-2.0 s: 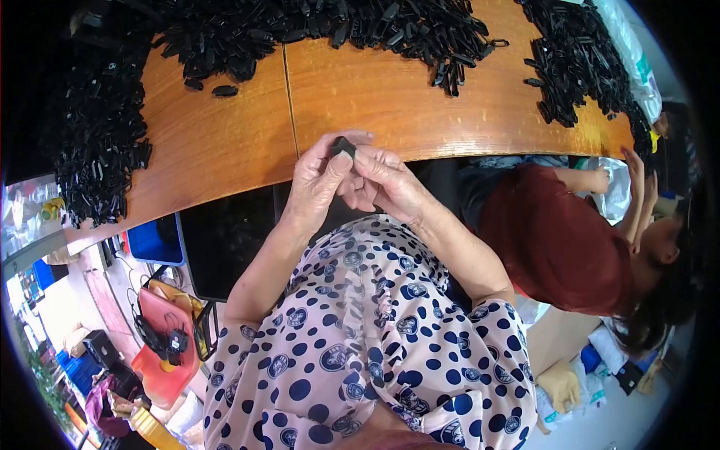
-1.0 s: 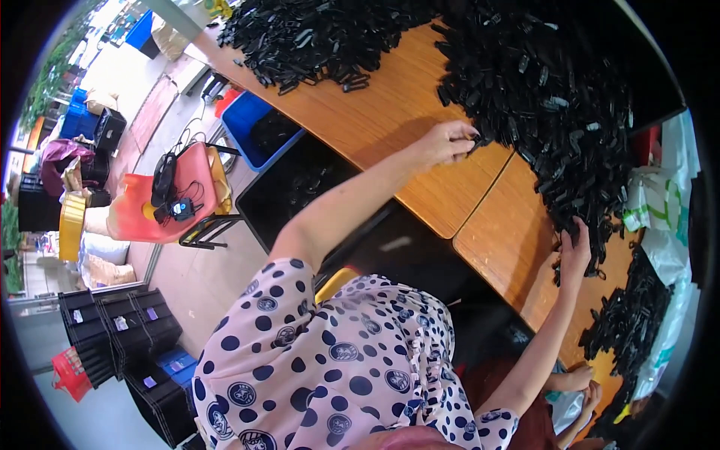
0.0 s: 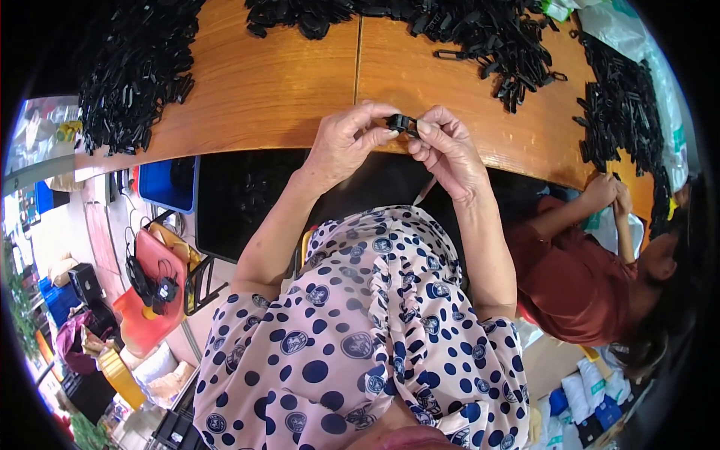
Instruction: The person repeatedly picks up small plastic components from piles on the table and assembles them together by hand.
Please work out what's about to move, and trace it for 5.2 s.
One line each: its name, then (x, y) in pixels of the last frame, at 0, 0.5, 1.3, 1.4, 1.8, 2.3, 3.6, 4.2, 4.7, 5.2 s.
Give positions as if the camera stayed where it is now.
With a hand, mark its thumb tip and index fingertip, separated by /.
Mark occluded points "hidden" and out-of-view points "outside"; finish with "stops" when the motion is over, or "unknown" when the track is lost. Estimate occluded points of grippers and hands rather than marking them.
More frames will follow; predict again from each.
black plastic clip body: (396, 121) (397, 145) (352, 160) (331, 173) hidden hidden hidden hidden hidden hidden
black plastic loop piece: (412, 127) (403, 146) hidden hidden hidden hidden hidden hidden hidden hidden
black plastic clip body: hidden hidden hidden hidden hidden hidden (417, 136) (429, 140) (413, 108) hidden
left hand: (390, 134)/(393, 115) (393, 157)/(392, 140) (342, 166)/(351, 158) (311, 179)/(326, 167) (285, 123)/(281, 108) (432, 34)/(438, 17) (411, 146)/(416, 126) (426, 140)/(428, 127) (418, 109)/(430, 114) (407, 32)/(410, 18)
right hand: (424, 122)/(425, 121) (406, 145)/(412, 149) (356, 167)/(347, 192) (349, 189)/(346, 177) (508, 109)/(518, 98) (501, 85)/(505, 84) (439, 144)/(435, 145) (447, 140)/(414, 148) (422, 131)/(405, 142) (493, 92)/(483, 79)

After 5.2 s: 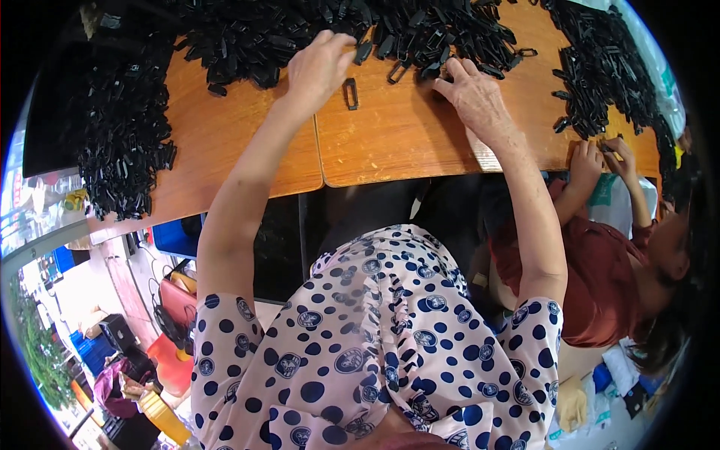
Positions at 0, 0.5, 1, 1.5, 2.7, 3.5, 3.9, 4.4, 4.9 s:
black plastic clip body: hidden hidden (359, 112) (376, 145) (361, 199) (294, 237) hidden hidden hidden
black plastic loop piece: (429, 74) (431, 74) (410, 120) (396, 145) (373, 198) hidden hidden hidden hidden
black plastic loop piece: (351, 93) (351, 93) (351, 93) (351, 93) (351, 93) (351, 93) (351, 93) (358, 95) (363, 131)
black plastic clip body: hidden hidden hidden hidden hidden hidden hidden (268, 76) (342, 132)
left hand: (351, 56)/(351, 40) (346, 62)/(339, 50) (359, 118)/(362, 100) (376, 156)/(373, 134) (359, 208)/(360, 192) (301, 243)/(302, 232) (250, 183)/(242, 173) (265, 80)/(259, 70) (348, 142)/(335, 119)
right hand: (453, 91)/(440, 80) (426, 83)/(428, 78) (412, 112)/(408, 117) (412, 129)/(406, 128) (373, 197)/(379, 197) (299, 246)/(304, 242) (349, 101)/(372, 90) (363, 99)/(360, 82) (379, 125)/(381, 115)

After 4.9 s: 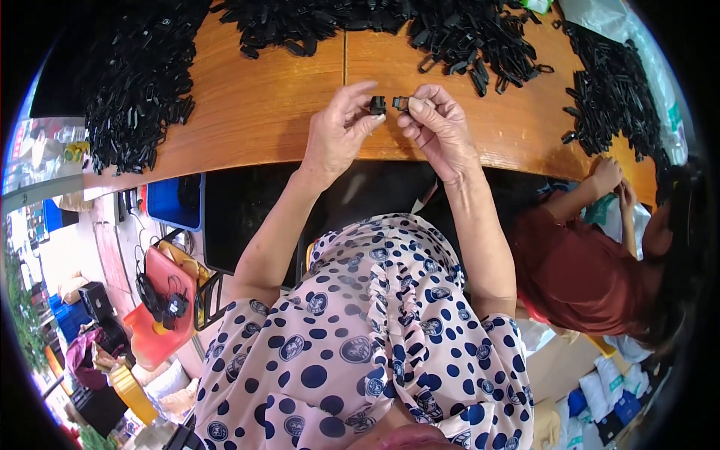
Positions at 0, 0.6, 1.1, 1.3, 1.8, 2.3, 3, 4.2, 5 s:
black plastic loop piece: (402, 105) (409, 126) (408, 129) (406, 131) (400, 144) (401, 163) hidden hidden hidden
black plastic clip body: (377, 106) (391, 124) (390, 127) (389, 128) (387, 144) (392, 163) (390, 145) hidden hidden
black plastic clip body: hidden hidden hidden hidden hidden hidden hidden (362, 87) (404, 132)
black plastic loop piece: hidden hidden hidden hidden hidden hidden hidden (413, 89) (420, 133)
left hand: (381, 116)/(372, 93) (388, 136)/(391, 117) (386, 139)/(386, 119) (387, 142)/(384, 121) (384, 152)/(386, 136) (387, 171)/(390, 156) (384, 144)/(395, 132) (356, 83)/(362, 76) (400, 141)/(405, 123)
right hand: (416, 103)/(419, 95) (422, 122)/(421, 117) (418, 124)/(417, 121) (418, 126)/(416, 122) (405, 142)/(412, 145) (404, 157)/(408, 164) (404, 140)/(381, 160) (420, 87)/(412, 76) (429, 133)/(426, 132)

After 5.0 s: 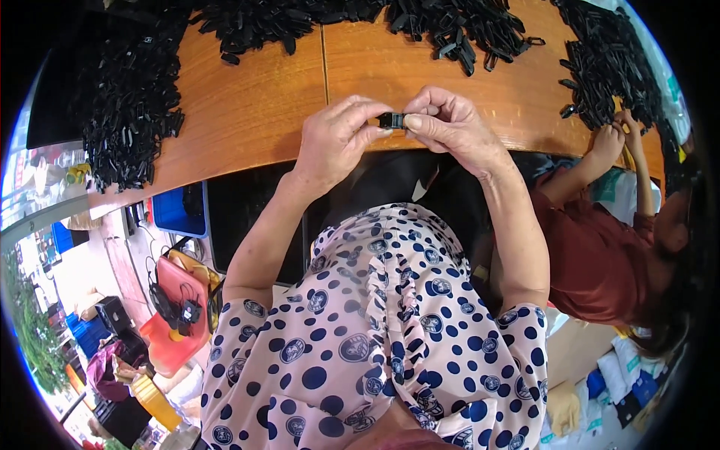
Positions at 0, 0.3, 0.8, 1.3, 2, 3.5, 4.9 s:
black plastic clip body: (386, 120) (382, 137) (372, 144) (249, 203) hidden hidden hidden
black plastic loop piece: (401, 120) (395, 137) hidden hidden hidden hidden hidden
black plastic clip body: hidden hidden hidden hidden hidden (337, 57) (387, 112)
black plastic loop piece: hidden hidden hidden hidden hidden (467, 70) (411, 112)
black plastic clip body: hidden hidden hidden hidden hidden (350, 57) (345, 105)
left hand: (383, 130)/(386, 111) (378, 144)/(378, 130) (365, 144)/(372, 135) (258, 200)/(250, 192) (399, 16)/outside (355, 63)/(358, 47) (387, 124)/(391, 110)
right hand: (410, 119)/(408, 118) (396, 137)/(400, 140) (388, 135)/(359, 156) (431, 87)/(443, 63) (449, 67)/(455, 60) (459, 71)/(461, 64) (422, 109)/(415, 104)

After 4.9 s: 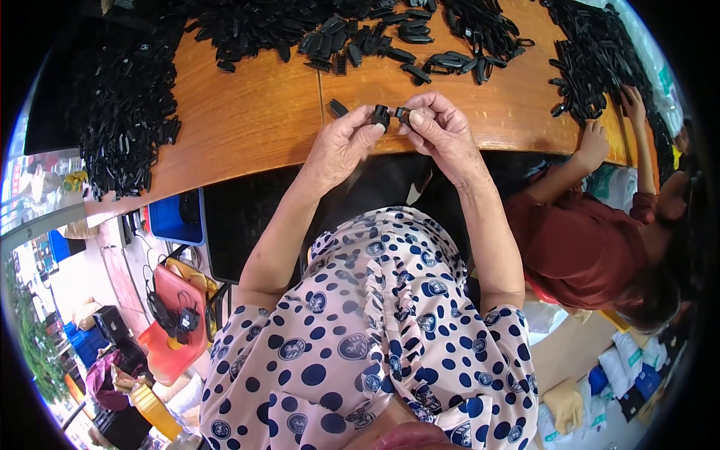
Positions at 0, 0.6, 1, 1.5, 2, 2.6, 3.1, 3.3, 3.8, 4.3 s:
black plastic clip body: (380, 116) (389, 131) (380, 150) (389, 150) (360, 151) (357, 153) hidden hidden hidden hidden
black plastic loop piece: (403, 115) (404, 133) (393, 150) hidden hidden hidden hidden hidden hidden hidden
black plastic loop piece: hidden hidden hidden hidden hidden hidden hidden (434, 30) (440, 56) hidden
left hand: (380, 127)/(384, 114) (384, 141)/(387, 121) (379, 158)/(377, 141) (386, 158)/(387, 143) (363, 152)/(378, 141) (349, 141)/(360, 136) (341, 116)/(344, 105) (337, 115)/(332, 108) (346, 117)/(338, 116) (345, 119)/(338, 106)
right hand: (414, 112)/(407, 108) (415, 129)/(407, 127) (398, 149)/(403, 152) (403, 145)/(389, 155) (378, 153)/(370, 182) (373, 160)/(366, 162) (418, 57)/(421, 48) (433, 40)/(433, 38) (450, 50)/(445, 44) (388, 68)/(390, 53)

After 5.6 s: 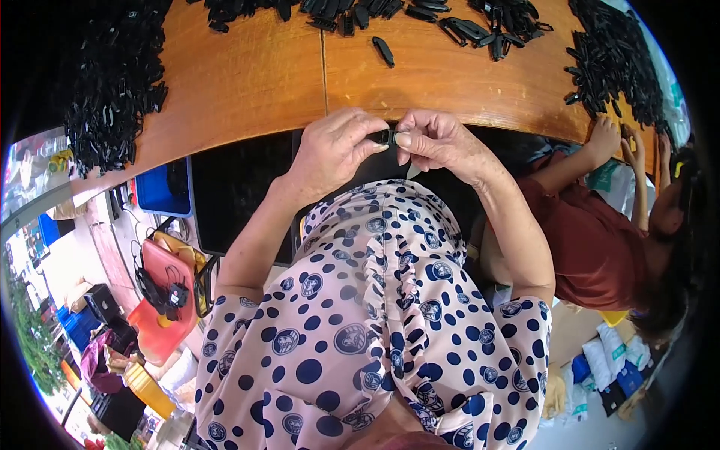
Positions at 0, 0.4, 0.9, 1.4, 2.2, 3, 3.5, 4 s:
black plastic clip body: (379, 137) (380, 146) (314, 146) hidden hidden hidden hidden hidden
black plastic loop piece: (393, 137) (392, 152) hidden hidden hidden hidden hidden hidden
black plastic loop piece: (382, 51) (382, 51) (382, 51) (384, 51) (395, 80) (400, 128) hidden hidden
black plastic clip body: hidden hidden hidden hidden (377, 79) (388, 127) (398, 104) hidden
left hand: (379, 147)/(380, 127) (377, 156)/(377, 140) (322, 154)/(332, 136) (280, 93)/(281, 73) (373, 91)/(375, 69) (385, 136)/(387, 119) (394, 102)/(402, 93) (417, 21)/(415, 13)
right hand: (398, 135)/(398, 143) (389, 141)/(374, 148) (329, 147)/(322, 171) (407, 57)/(385, 46) (404, 78)/(397, 72) (405, 125)/(403, 124) (414, 99)/(384, 122) (451, 40)/(458, 31)

